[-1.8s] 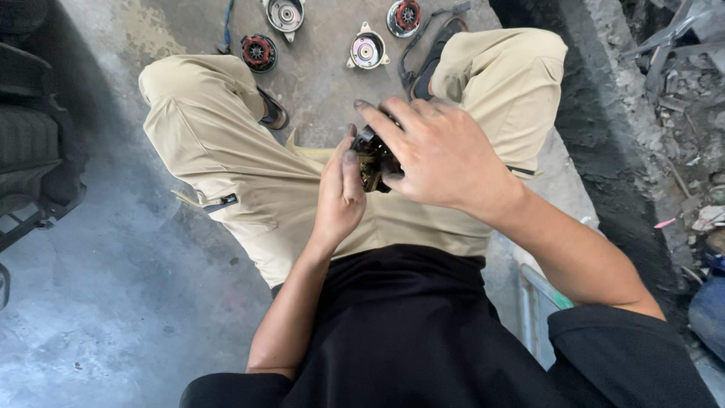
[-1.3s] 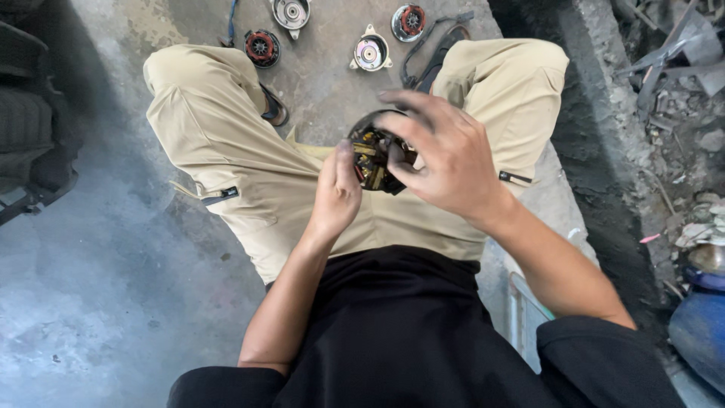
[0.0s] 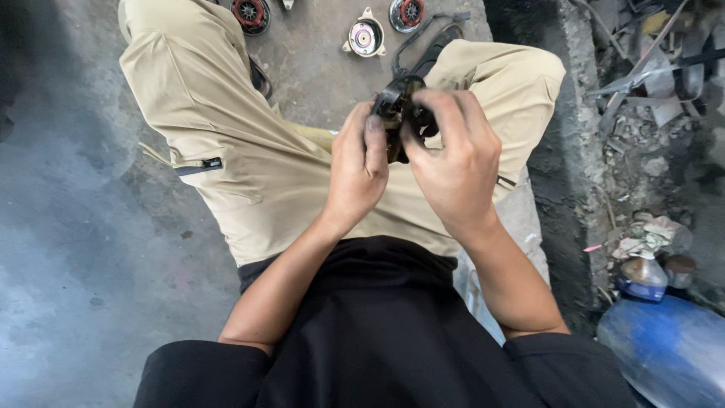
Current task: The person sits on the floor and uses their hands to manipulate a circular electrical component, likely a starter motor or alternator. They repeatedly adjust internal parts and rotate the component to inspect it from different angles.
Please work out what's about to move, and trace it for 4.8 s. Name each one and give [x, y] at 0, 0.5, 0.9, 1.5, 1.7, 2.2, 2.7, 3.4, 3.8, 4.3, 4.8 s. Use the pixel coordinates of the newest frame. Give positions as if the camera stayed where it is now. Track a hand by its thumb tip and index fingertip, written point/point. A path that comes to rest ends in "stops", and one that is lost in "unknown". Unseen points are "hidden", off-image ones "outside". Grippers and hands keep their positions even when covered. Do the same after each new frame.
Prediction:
round black motor brush holder plate: [400, 119] [395, 118] [398, 121] [401, 120] [401, 123] [392, 118] [397, 116] [394, 121] [384, 120] [377, 124] [384, 123]
left hand: [375, 116]/[387, 103] [367, 112]/[384, 102] [369, 112]/[384, 104] [374, 102]/[388, 128] [368, 107]/[383, 134] [348, 99]/[376, 112] [362, 97]/[379, 122] [365, 98]/[378, 131] [345, 83]/[375, 95] [335, 94]/[370, 105] [341, 85]/[375, 102]
right hand: [411, 124]/[422, 100] [410, 118]/[416, 99] [411, 122]/[415, 105] [413, 115]/[418, 105] [413, 115]/[422, 105] [409, 110]/[418, 97] [417, 110]/[425, 94] [410, 115]/[416, 101] [398, 124]/[401, 106] [393, 134]/[383, 115] [395, 128]/[389, 115]

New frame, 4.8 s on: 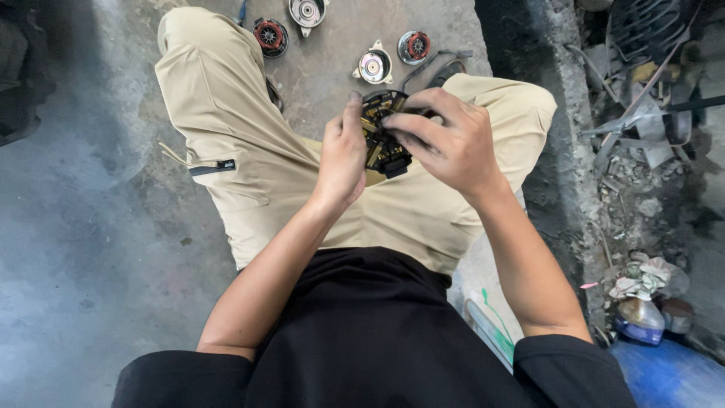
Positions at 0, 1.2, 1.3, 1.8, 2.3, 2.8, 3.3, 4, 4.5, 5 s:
round black motor brush holder plate: [387, 131] [400, 141] [401, 140] [404, 136] [406, 141] [410, 144] [411, 141] stops
left hand: [351, 97]/[381, 114] [369, 105]/[394, 118] [370, 103]/[395, 117] [371, 101]/[400, 116] [377, 105]/[405, 125] [380, 109]/[406, 129] [381, 106]/[402, 135] [387, 110]/[412, 136] stops
right hand: [397, 134]/[393, 121] [407, 158]/[398, 139] [410, 152]/[401, 139] [417, 148]/[406, 129] [416, 170]/[404, 130] [425, 173]/[405, 137] [422, 160]/[404, 136] [436, 172]/[409, 135] [429, 164]/[408, 132] [428, 168]/[409, 137]

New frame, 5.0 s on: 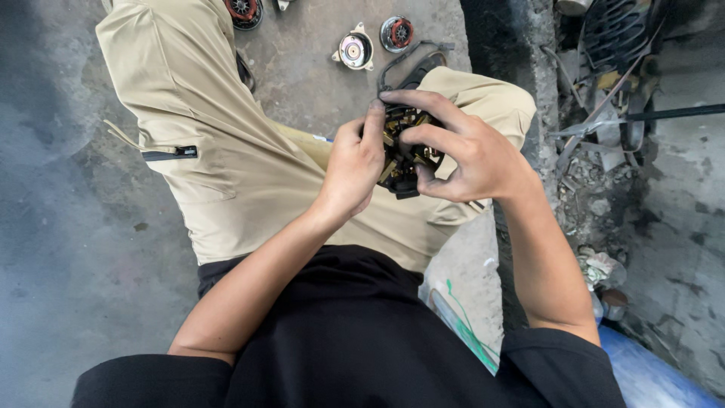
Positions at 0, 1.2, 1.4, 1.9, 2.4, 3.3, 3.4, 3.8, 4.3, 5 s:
round black motor brush holder plate: [408, 148] [413, 144] [414, 145] [413, 145] [397, 151] [394, 162] [392, 161] [395, 158] [385, 147] [386, 140]
left hand: [375, 104]/[400, 134] [385, 100]/[400, 137] [386, 102]/[400, 142] [381, 101]/[405, 128] [362, 104]/[388, 110] [358, 117]/[370, 100] [355, 114]/[366, 104] [363, 131]/[383, 130] [349, 119]/[366, 110] [344, 115]/[356, 136]
right hand: [420, 175]/[404, 142] [422, 164]/[416, 139] [422, 166]/[413, 143] [416, 175]/[411, 142] [418, 191]/[405, 153] [417, 201]/[417, 179] [418, 196]/[416, 174] [414, 194]/[417, 165] [412, 182]/[409, 159] [400, 152]/[426, 115]

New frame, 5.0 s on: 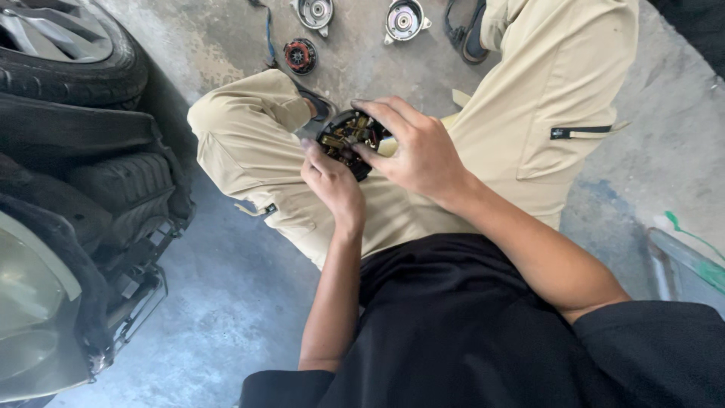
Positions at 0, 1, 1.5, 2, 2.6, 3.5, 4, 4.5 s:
left hand: [305, 142]/[340, 146] [320, 140]/[347, 156] [308, 138]/[349, 136] [325, 144]/[354, 141] [312, 142]/[342, 139] [319, 138]/[345, 138] stops
right hand: [356, 151]/[355, 106] [365, 156]/[369, 111] [360, 141]/[379, 119] [362, 148]/[374, 137] [359, 144]/[360, 130] [358, 150]/[362, 130] [358, 157]/[354, 137] [360, 135]/[367, 127]

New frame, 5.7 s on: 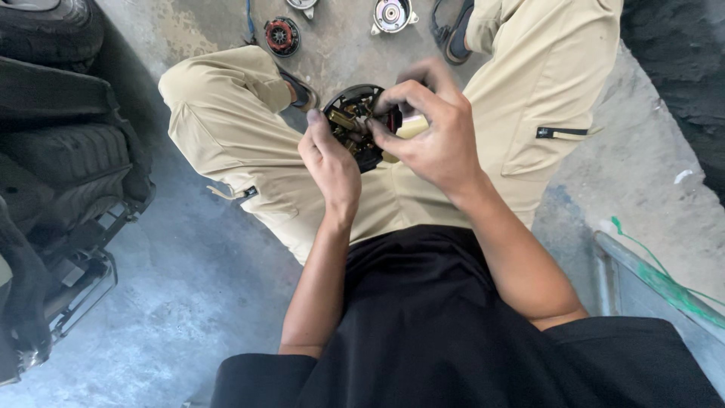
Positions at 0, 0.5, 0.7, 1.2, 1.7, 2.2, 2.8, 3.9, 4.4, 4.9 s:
left hand: [312, 114]/[349, 126] [312, 118]/[345, 130] [319, 118]/[355, 128] [316, 122]/[352, 120] [326, 111]/[358, 130] [322, 109]/[359, 126] [298, 118]/[323, 113] [302, 104]/[337, 117] [310, 107]/[333, 135] [306, 101]/[338, 132]
right hand: [381, 125]/[390, 105] [376, 135]/[383, 109] [378, 132]/[385, 104] [373, 144]/[382, 111] [378, 142]/[391, 107] [370, 147]/[375, 83] [357, 158]/[357, 89] [345, 135]/[348, 84] [353, 138]/[358, 91] [357, 128]/[362, 99]

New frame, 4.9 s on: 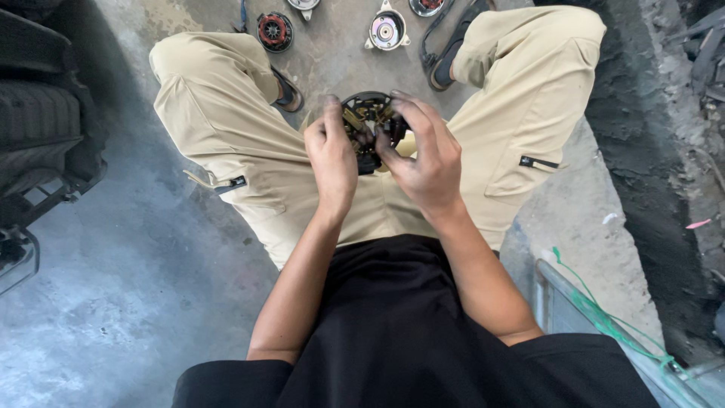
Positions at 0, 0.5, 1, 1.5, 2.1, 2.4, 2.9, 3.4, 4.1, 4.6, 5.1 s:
round black motor brush holder plate: [369, 130] [375, 127] [365, 134] [374, 132] [378, 129] [380, 131] [378, 127] [378, 126] [385, 136] [381, 137] [390, 141]
left hand: [330, 97]/[355, 133] [339, 95]/[366, 128] [371, 135]/[374, 122] [380, 131]/[382, 114] [383, 128]/[385, 113] [386, 131]/[385, 113] [384, 128]/[383, 112] [384, 127]/[382, 109] [393, 137]/[390, 113] [387, 133]/[389, 120] [398, 138]/[396, 121]
right hand: [381, 131]/[401, 103] [388, 129]/[405, 118] [382, 133]/[397, 122] [393, 133]/[411, 122] [398, 137]/[413, 121] [401, 143]/[409, 124] [397, 140]/[401, 122] [396, 138]/[406, 125] [399, 145]/[407, 132] [401, 138]/[413, 106] [400, 139]/[422, 107]

